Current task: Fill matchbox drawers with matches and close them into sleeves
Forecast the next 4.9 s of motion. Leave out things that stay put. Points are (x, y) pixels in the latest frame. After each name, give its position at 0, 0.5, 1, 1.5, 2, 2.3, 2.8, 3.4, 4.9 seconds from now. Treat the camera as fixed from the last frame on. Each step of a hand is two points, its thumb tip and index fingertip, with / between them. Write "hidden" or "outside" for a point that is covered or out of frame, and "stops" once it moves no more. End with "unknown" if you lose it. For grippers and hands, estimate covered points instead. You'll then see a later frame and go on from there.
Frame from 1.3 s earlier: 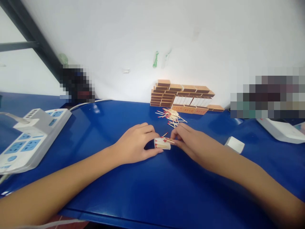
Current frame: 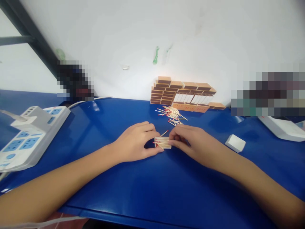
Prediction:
left hand: (163, 150)/(161, 141) (164, 150)/(160, 142) (164, 154)/(164, 135) (166, 156)/(168, 131) (165, 155)/(168, 132) (166, 155)/(168, 132) (165, 153)/(168, 130) (162, 145)/(160, 137) (163, 149)/(161, 140)
right hand: (171, 142)/(173, 143) (165, 141)/(166, 142) (169, 145)/(170, 147) (165, 144)/(168, 146) (170, 144)/(171, 146) (169, 142)/(168, 144) (169, 130)/(171, 133) (166, 134)/(165, 137) (174, 124)/(178, 126)

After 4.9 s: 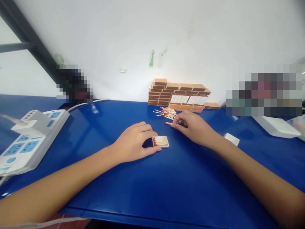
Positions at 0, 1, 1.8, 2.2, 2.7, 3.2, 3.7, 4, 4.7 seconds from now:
small bunch of red-tipped matches: (170, 124) (161, 140) (160, 141) (160, 143) (159, 143) hidden hidden hidden hidden
single red-tipped match: hidden hidden (165, 134) (166, 136) (167, 138) (168, 139) (174, 136) (178, 135) (178, 137)
left hand: (160, 149)/(159, 140) (161, 148)/(160, 132) (161, 150)/(161, 132) (162, 150)/(161, 134) (162, 150)/(163, 125) (157, 143)/(157, 136) (159, 147)/(158, 138) stops
right hand: (171, 124)/(175, 126) (166, 141)/(166, 140) (166, 141)/(167, 145) (160, 140)/(160, 141) (163, 140)/(163, 143) (167, 138)/(175, 140) (174, 141)/(178, 144) (176, 138)/(184, 139) (179, 139)/(184, 142)

